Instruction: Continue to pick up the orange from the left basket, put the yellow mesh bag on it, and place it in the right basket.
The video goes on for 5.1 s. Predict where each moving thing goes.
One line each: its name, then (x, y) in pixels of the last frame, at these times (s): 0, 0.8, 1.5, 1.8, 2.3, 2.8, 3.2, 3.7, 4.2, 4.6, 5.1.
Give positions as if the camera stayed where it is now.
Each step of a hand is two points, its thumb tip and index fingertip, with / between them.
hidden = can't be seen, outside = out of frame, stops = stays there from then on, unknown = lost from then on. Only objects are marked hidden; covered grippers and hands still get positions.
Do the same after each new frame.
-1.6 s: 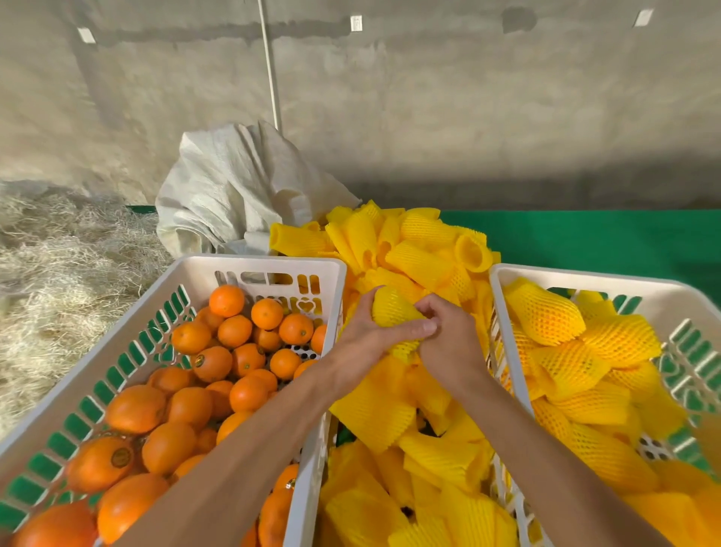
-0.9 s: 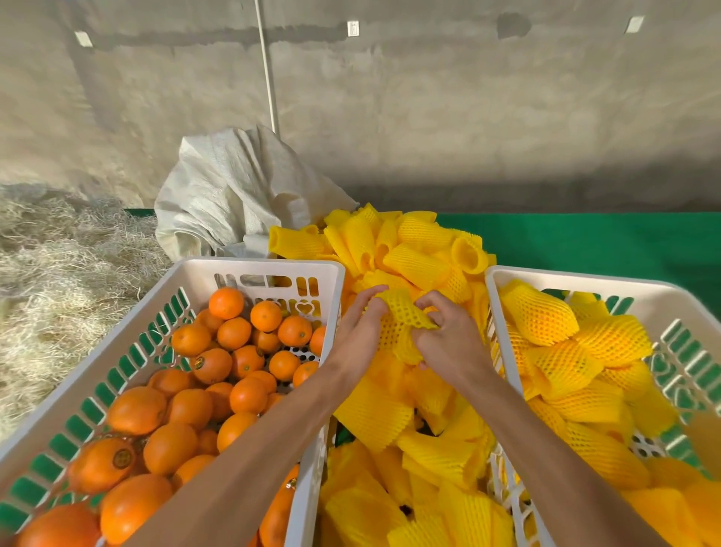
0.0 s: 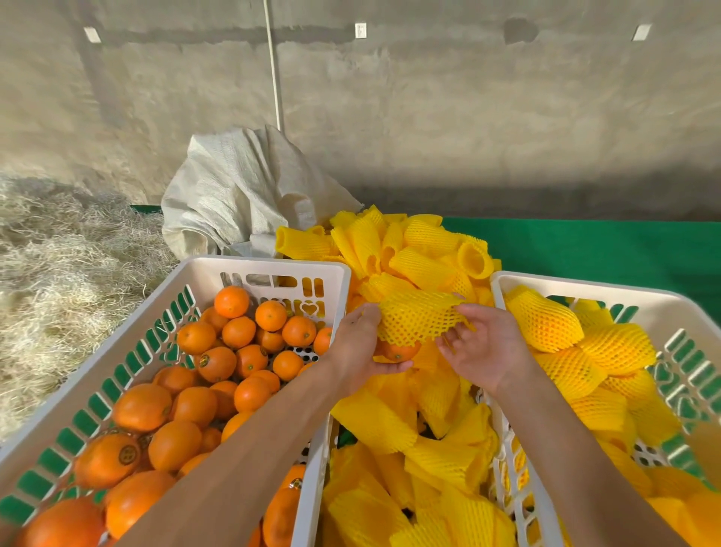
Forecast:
yellow foam mesh sleeve: (418, 317) (407, 321) (407, 312) (404, 311) (410, 315) (592, 335) hidden hidden hidden hidden hidden
orange: (403, 334) (402, 328) (409, 316) (406, 315) (410, 316) (592, 338) hidden hidden hidden hidden hidden
yellow foam mesh sleeve: (373, 418) (373, 418) (373, 418) (373, 418) (373, 418) (373, 418) (390, 420) (401, 315) (396, 304) (402, 317) (413, 318)
left hand: (379, 308)/(393, 310) (372, 299)/(394, 297) (381, 293)/(393, 294) (386, 297)/(379, 291) (382, 295)/(395, 293) (419, 324)/(426, 330) (384, 406)/(386, 392) (381, 302)/(382, 283) (390, 298)/(390, 295) (374, 291)/(387, 295) (310, 355)/(305, 346)
right hand: (449, 309)/(441, 296) (423, 295)/(408, 306) (457, 289)/(445, 289) (388, 319)/(413, 294) (405, 304)/(425, 290) (471, 287)/(462, 290) (408, 372)/(418, 385) (417, 301)/(402, 305) (416, 304)/(408, 303) (427, 299)/(421, 301) (437, 298)/(436, 305)

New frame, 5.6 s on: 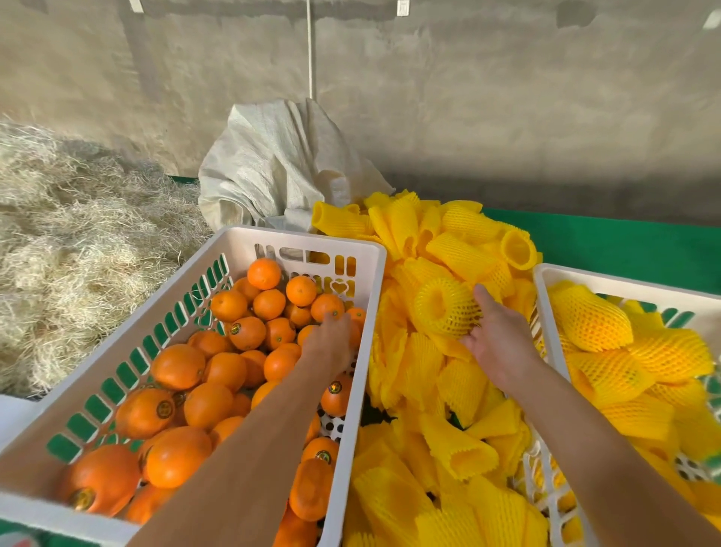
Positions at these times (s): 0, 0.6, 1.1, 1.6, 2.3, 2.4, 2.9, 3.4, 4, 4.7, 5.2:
yellow foam mesh sleeve: (446, 307) (466, 299) (446, 297) (446, 294) (432, 290) (427, 289) (440, 286) (453, 292) (560, 262) hidden hidden
orange: (338, 353) (436, 290) (441, 300) (442, 298) (428, 293) (422, 292) (439, 291) (455, 297) (553, 269) hidden hidden
yellow foam mesh sleeve: hidden hidden hidden hidden hidden hidden hidden hidden hidden (429, 379) (444, 291)
left hand: (353, 343)/(349, 315) (447, 294)/(433, 261) (446, 289)/(442, 274) (430, 274)/(438, 290) (400, 287)/(430, 286) (401, 285)/(426, 284) (413, 282)/(429, 283) (434, 274)/(445, 278) (445, 287)/(438, 279) (412, 369)/(427, 349) (427, 284)/(420, 263)
right hand: (473, 286)/(465, 291) (489, 270)/(473, 279) (472, 280)/(459, 267) (471, 286)/(461, 288) (470, 282)/(464, 288) (465, 285)/(461, 287) (444, 313)/(461, 266) (437, 312)/(460, 269) (571, 263)/(553, 270) (446, 381)/(438, 375) (473, 298)/(471, 292)

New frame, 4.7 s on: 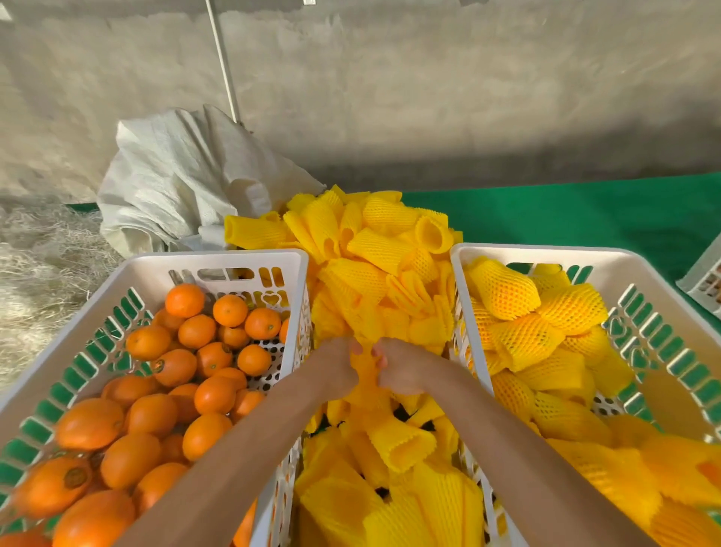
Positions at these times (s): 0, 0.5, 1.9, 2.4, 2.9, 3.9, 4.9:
yellow foam mesh sleeve: (366, 378) (361, 290) (387, 291) (384, 297) (383, 295) (357, 292) (359, 292)
orange: hidden hidden hidden hidden (264, 288) (343, 294) (362, 282)
left hand: (348, 371)/(362, 348) (341, 287)/(332, 267) (288, 265)/(296, 271) unknown
right hand: (382, 376)/(374, 371) (391, 292)/(391, 286) (410, 270)/(392, 275) (406, 273)/(392, 280) (409, 270)/(397, 276) (349, 324)/(360, 284) (390, 270)/(374, 271)

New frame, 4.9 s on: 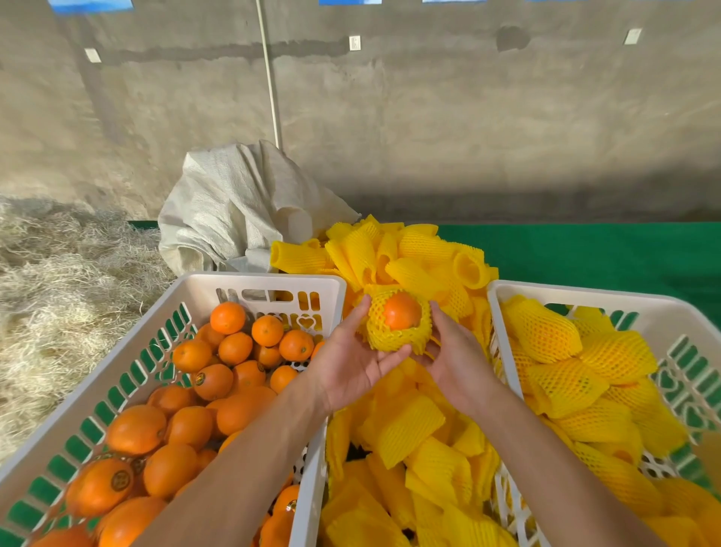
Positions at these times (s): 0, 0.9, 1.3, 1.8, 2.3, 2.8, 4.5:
yellow foam mesh sleeve: (398, 323) (378, 319) (370, 323) (379, 332) (414, 313) (575, 323) hidden
orange: (401, 312) (386, 305) (374, 321) (379, 331) (414, 314) (573, 326) hidden
yellow foam mesh sleeve: (406, 426) (406, 426) (406, 426) (406, 426) (406, 426) (406, 426) (389, 339)
left hand: (373, 298)/(399, 310) (362, 291)/(384, 297) (355, 286)/(387, 299) (354, 290)/(390, 311) (384, 307)/(403, 313) (416, 353)/(417, 362) (317, 366)/(305, 337)
right hand: (429, 303)/(412, 302) (404, 310)/(407, 296) (385, 341)/(386, 338) (397, 345)/(414, 345) (393, 321)/(406, 307) (493, 287)/(473, 287) (404, 340)/(414, 355)

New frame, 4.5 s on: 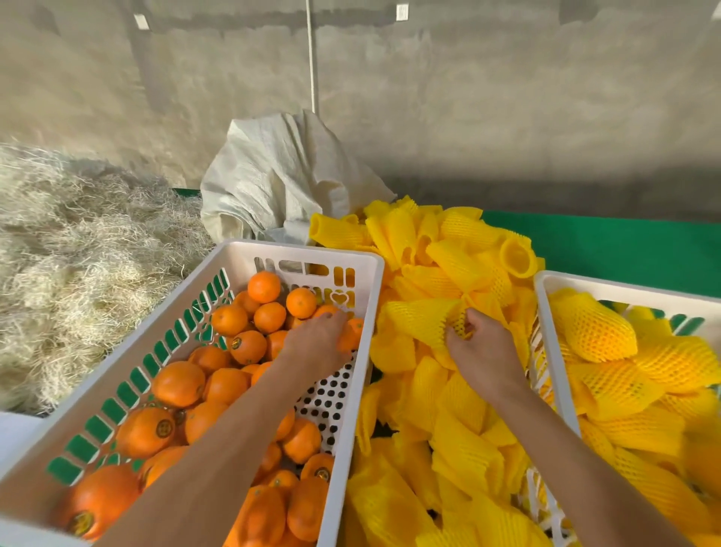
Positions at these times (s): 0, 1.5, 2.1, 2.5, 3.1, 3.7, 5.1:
yellow foam mesh sleeve: (428, 320) (419, 297) (498, 283) (656, 398) hidden hidden hidden
orange: (341, 337) (408, 305) (499, 287) (653, 399) hidden hidden hidden
orange: hidden hidden hidden (314, 352) (306, 348) (369, 282) (425, 298)
yellow foam mesh sleeve: hidden hidden hidden hidden hidden (439, 314) (448, 332)
left hand: (351, 340)/(341, 311) (412, 321)/(412, 310) (400, 307)/(393, 290) (336, 363)/(318, 337) (308, 367)/(306, 340) (388, 291)/(374, 259) (425, 296)/(423, 293)
right hand: (444, 322)/(454, 339) (415, 315)/(420, 314) (516, 271)/(488, 277) (531, 282)/(521, 291) (398, 368)/(397, 318) (436, 316)/(440, 306) (440, 307)/(437, 289)

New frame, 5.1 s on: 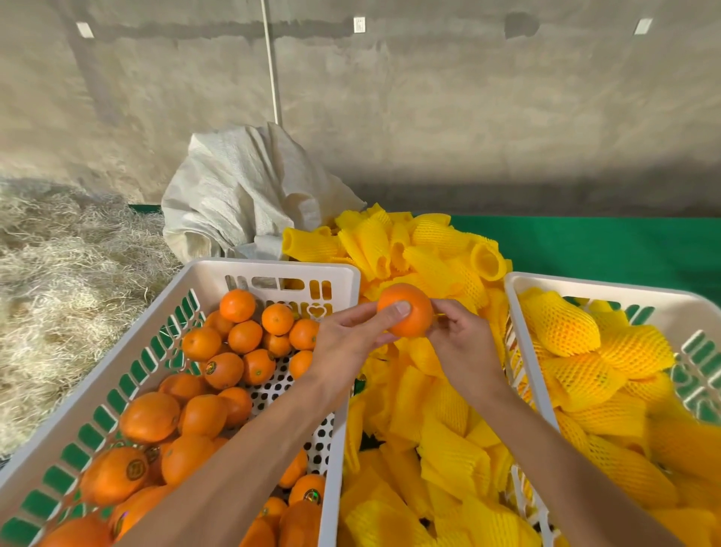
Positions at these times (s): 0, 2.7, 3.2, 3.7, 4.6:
orange: hidden (311, 325) (397, 306) (407, 307) (388, 295)
yellow foam mesh sleeve: hidden (416, 384) (431, 334) (428, 331) (388, 291)
left hand: (404, 309)/(402, 305) (330, 327)/(323, 314) (415, 317)/(388, 280) (412, 305)/(415, 303) (366, 318)/(368, 320)
right hand: (418, 317)/(415, 299) (406, 366)/(407, 350) (428, 305)/(425, 302) (415, 312)/(410, 311) (387, 330)/(388, 318)

